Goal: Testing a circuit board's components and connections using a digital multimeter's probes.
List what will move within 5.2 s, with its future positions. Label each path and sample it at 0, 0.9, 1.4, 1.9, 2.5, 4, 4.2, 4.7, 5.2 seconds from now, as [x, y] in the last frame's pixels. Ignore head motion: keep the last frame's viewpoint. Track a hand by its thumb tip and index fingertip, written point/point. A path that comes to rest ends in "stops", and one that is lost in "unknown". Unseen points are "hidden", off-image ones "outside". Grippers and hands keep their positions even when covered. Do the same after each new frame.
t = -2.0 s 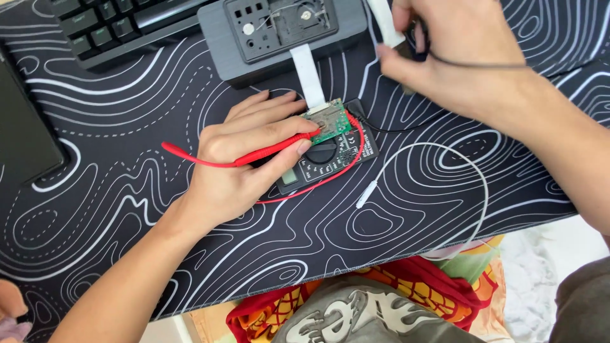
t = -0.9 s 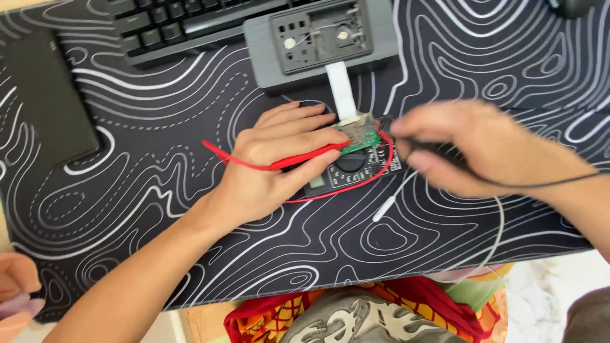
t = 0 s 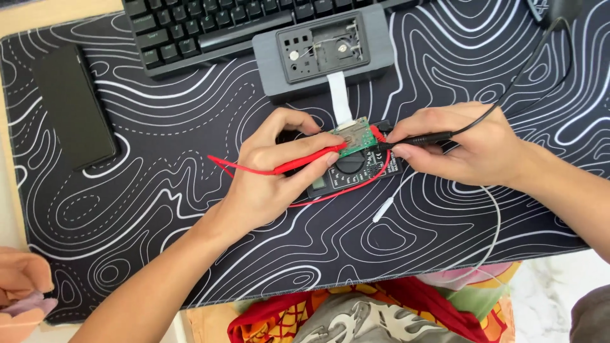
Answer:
red multimeter probe: [309, 158] [310, 162] [306, 161] [308, 161] [306, 162] [321, 156] [328, 146] [320, 159] [318, 157]
black multimeter probe: [417, 140] [414, 150] [423, 141] [419, 154] [415, 151] [426, 137] stops
small green circuit board: [355, 137] [362, 139] [361, 138] [364, 137] [363, 139] [367, 139] [372, 139] [368, 137] [365, 136]
left hand: [330, 153]/[340, 137] [335, 155]/[344, 144] [333, 161]/[341, 151] [335, 159]/[344, 151] [333, 160]/[342, 152] [349, 158]/[359, 143] [357, 153]/[367, 144] [348, 156]/[355, 145] [344, 155]/[354, 146]
right hand: [396, 157]/[391, 137] [388, 163]/[383, 152] [393, 157]/[391, 144] [390, 165]/[390, 155] [388, 165]/[384, 153] [391, 147]/[388, 136] [395, 148]/[389, 134] [395, 147]/[390, 134] [395, 142]/[394, 133]

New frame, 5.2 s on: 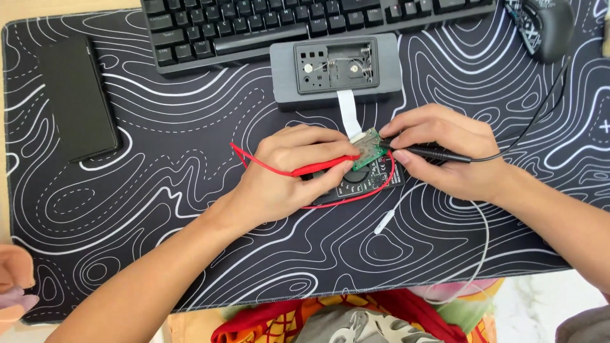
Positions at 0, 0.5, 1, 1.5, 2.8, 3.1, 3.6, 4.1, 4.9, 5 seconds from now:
red multimeter probe: [323, 165] [322, 168] [320, 168] [321, 169] [301, 152] [310, 166] [320, 171] stops
left hand: [348, 165]/[358, 156] [348, 165]/[356, 157] [348, 164]/[354, 157] [349, 166]/[356, 156] [329, 135]/[333, 132] [337, 152]/[341, 144] [348, 163]/[349, 156] [350, 165]/[353, 158] stops
right hand: [396, 156]/[396, 147] [395, 155]/[396, 147] [393, 151]/[394, 141] [399, 150]/[390, 136] [400, 158]/[387, 146] [400, 160]/[386, 148] [401, 160]/[388, 145] [392, 162]/[383, 147] stops

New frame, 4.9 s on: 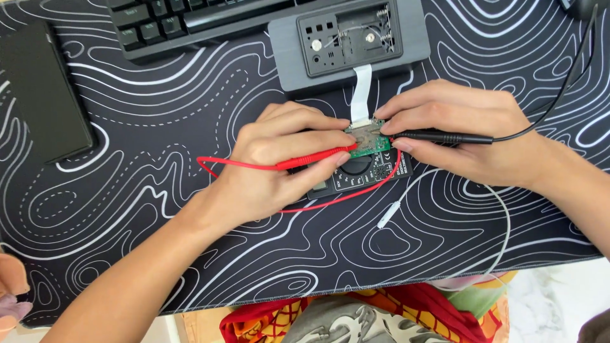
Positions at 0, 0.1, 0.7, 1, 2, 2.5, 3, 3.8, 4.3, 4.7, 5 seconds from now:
red multimeter probe: [315, 157] [313, 155] [315, 160] [313, 165] [294, 157] [320, 169] [321, 166] [310, 154] [314, 154] [323, 153] [326, 152]
black multimeter probe: [441, 137] [442, 135] [442, 136] [442, 135] [428, 141] [420, 150] [413, 146] [441, 144] [439, 141] [451, 140] [451, 140]
left hand: [345, 156]/[352, 142] [345, 156]/[352, 142] [346, 157]/[354, 142] [345, 157]/[354, 146] [337, 147]/[342, 131] [363, 168]/[366, 149] [362, 168]/[361, 149] [346, 151]/[346, 141] [349, 151]/[351, 139] [355, 153]/[360, 141] [357, 153]/[362, 141]
right hand: [400, 148]/[386, 129] [400, 148]/[386, 129] [400, 147]/[387, 130] [400, 147]/[387, 130] [392, 144]/[380, 133] [384, 160]/[378, 143] [378, 157]/[376, 146] [394, 142]/[398, 131] [396, 141]/[397, 131] [407, 144]/[402, 129] [407, 144]/[403, 127]

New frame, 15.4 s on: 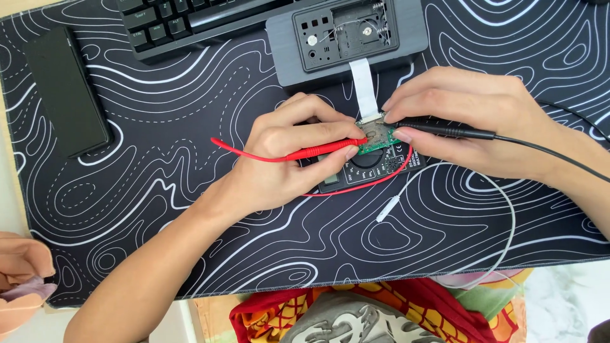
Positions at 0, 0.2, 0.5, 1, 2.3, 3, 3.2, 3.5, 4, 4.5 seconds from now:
red multimeter probe: [325, 149] [329, 149] [325, 149] [324, 151] [314, 140] [324, 146] stops
black multimeter probe: [441, 129] [443, 125] [443, 126] [450, 125] stops

